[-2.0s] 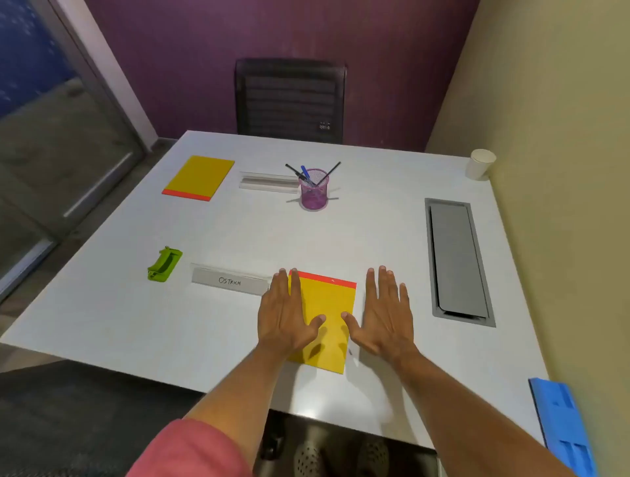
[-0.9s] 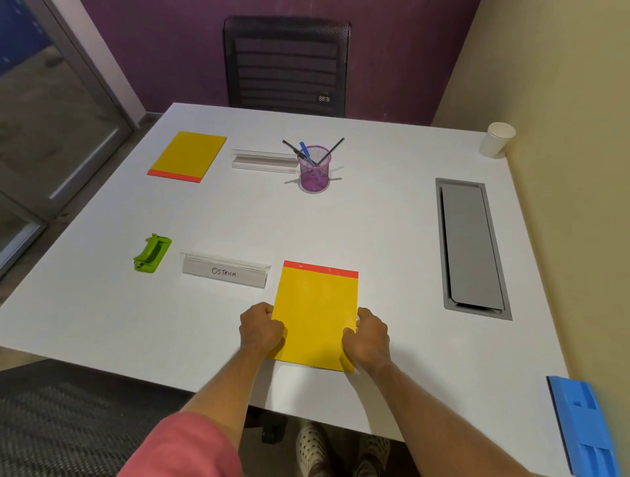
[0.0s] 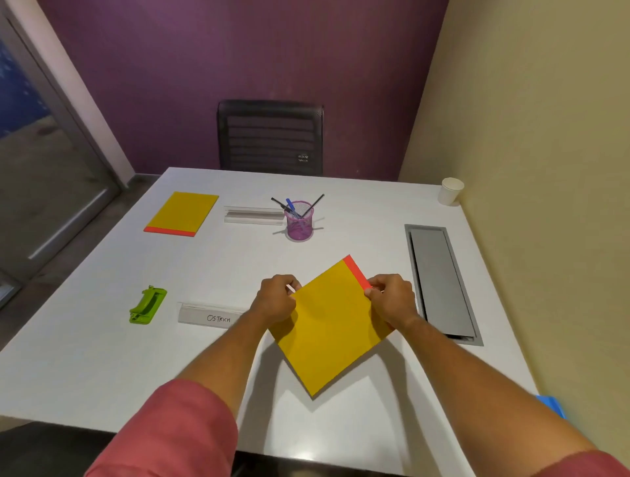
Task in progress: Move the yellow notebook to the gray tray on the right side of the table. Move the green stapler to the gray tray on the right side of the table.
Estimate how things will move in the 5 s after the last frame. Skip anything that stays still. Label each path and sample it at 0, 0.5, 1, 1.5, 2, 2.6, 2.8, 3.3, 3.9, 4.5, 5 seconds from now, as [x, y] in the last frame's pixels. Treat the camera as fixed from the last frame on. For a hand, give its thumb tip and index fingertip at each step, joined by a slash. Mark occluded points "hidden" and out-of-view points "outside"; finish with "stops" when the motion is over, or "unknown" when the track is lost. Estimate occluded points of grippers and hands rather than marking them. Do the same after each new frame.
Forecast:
yellow notebook with red binding: [331, 323] [355, 307] [414, 264] [456, 266] [463, 281] stops
left hand: [289, 299]/[299, 293] [336, 275]/[331, 250] [392, 272]/[371, 232] [418, 282]/[398, 245] [416, 287]/[397, 254] [409, 288]/[390, 254] [402, 285]/[382, 250] [365, 280]/[337, 245] [276, 285]/[234, 255] [182, 314]/[130, 303] [156, 311]/[125, 324]
right hand: [366, 287]/[367, 282] [401, 304]/[402, 299] [446, 292]/[448, 284] [468, 300]/[471, 296] [479, 317]/[468, 320] [498, 298]/[480, 315] [467, 279]/[474, 291] [388, 277]/[408, 251] [286, 279]/[299, 241] [192, 297]/[202, 260] [150, 302]/[169, 287]

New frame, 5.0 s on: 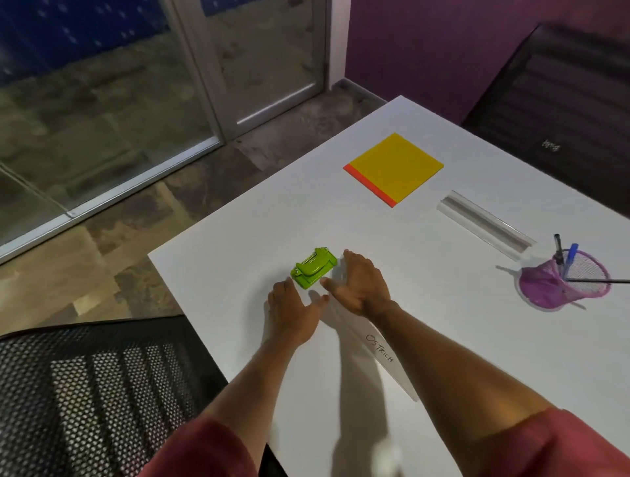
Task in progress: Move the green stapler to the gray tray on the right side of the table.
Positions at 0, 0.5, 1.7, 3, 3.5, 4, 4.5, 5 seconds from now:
green stapler (hole punch): [314, 268] [312, 265] [343, 252] outside outside outside outside outside
left hand: [321, 291]/[286, 278] [310, 282]/[309, 280] [316, 256]/[315, 246] outside outside outside outside outside
right hand: [321, 279]/[343, 266] [314, 267]/[325, 267] [371, 252]/[372, 243] outside outside outside outside outside

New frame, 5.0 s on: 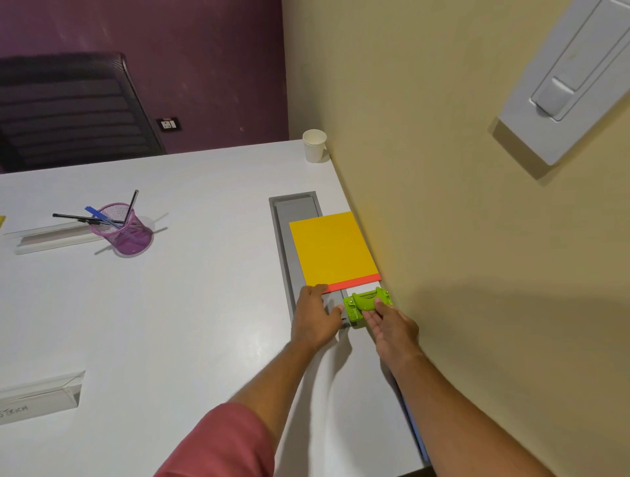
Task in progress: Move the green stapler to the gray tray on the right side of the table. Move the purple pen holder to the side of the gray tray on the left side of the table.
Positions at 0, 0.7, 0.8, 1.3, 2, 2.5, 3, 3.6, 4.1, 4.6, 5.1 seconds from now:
green stapler (hole punch): [367, 305] [370, 306] [369, 306] [371, 308] [374, 317] [374, 317] hidden hidden hidden hidden hidden
left hand: [343, 304]/[327, 285] [333, 317]/[308, 271] [333, 318]/[308, 272] [325, 318]/[299, 272] [249, 333]/[195, 290] [79, 407]/outside unknown
right hand: [372, 303]/[375, 303] [373, 309]/[379, 310] [373, 309]/[378, 310] [382, 304]/[373, 320] [262, 322]/[282, 270] [102, 396]/[115, 295] unknown

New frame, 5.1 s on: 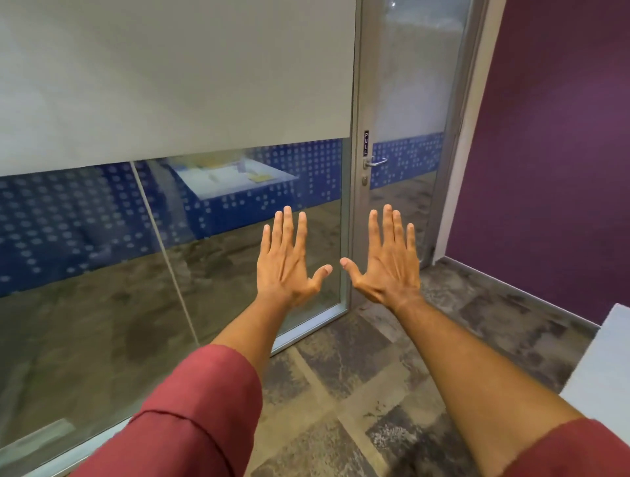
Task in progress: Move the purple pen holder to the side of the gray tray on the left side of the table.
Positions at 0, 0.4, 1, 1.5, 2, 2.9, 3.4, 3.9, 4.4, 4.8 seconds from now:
left hand: [331, 256]/[300, 209] [369, 203]/[347, 166] [407, 173]/[397, 144] [458, 175]/[455, 151] [522, 165]/[519, 144] outside outside outside outside outside
right hand: [345, 254]/[378, 208] [377, 202]/[405, 168] [413, 172]/[439, 151] [463, 173]/[490, 158] [525, 164]/[555, 151] outside outside outside outside outside

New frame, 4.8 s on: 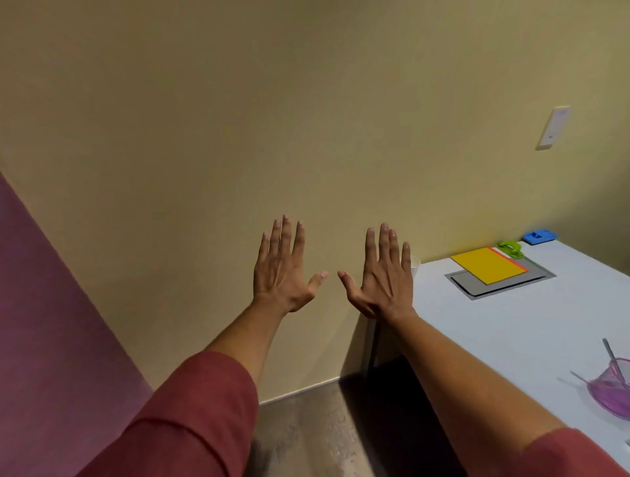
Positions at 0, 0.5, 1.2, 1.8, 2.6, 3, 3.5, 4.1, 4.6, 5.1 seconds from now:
purple mesh pen holder with pens: [612, 388] [612, 388] [612, 388] [612, 388] [612, 388] outside [618, 362] [528, 288] [470, 263] [443, 253]
left hand: [328, 267]/[299, 217] [397, 237]/[385, 195] [496, 272]/[503, 233] [567, 317]/[589, 283] [595, 335]/[606, 339] [616, 355]/[619, 357] [598, 339]/[603, 341] [512, 286]/[514, 282] [455, 264]/[457, 263] [429, 255]/[431, 257]
right hand: [345, 269]/[377, 228] [409, 241]/[446, 216] [509, 281]/[566, 275] [585, 331]/outside outside outside outside [544, 297]/[543, 289] [481, 268]/[480, 262] [454, 257]/[453, 256]

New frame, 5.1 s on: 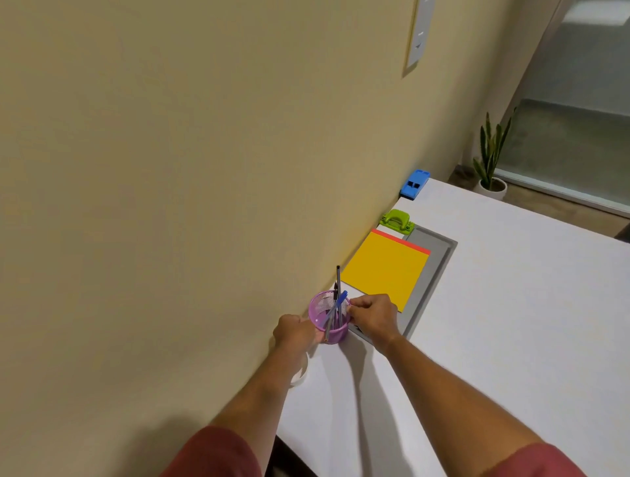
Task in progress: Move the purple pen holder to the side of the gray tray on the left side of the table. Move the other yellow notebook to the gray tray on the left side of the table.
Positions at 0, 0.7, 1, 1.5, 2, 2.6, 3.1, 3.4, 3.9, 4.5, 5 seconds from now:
left hand: [311, 333]/[315, 331] [299, 322]/[301, 325] [318, 311]/[306, 299] [428, 324]/[416, 270] [592, 392]/[598, 321] outside outside outside outside outside outside
right hand: [348, 310]/[346, 306] [346, 305]/[353, 301] [368, 313]/[378, 292] [455, 335]/[495, 301] [617, 417]/outside outside outside outside outside outside outside

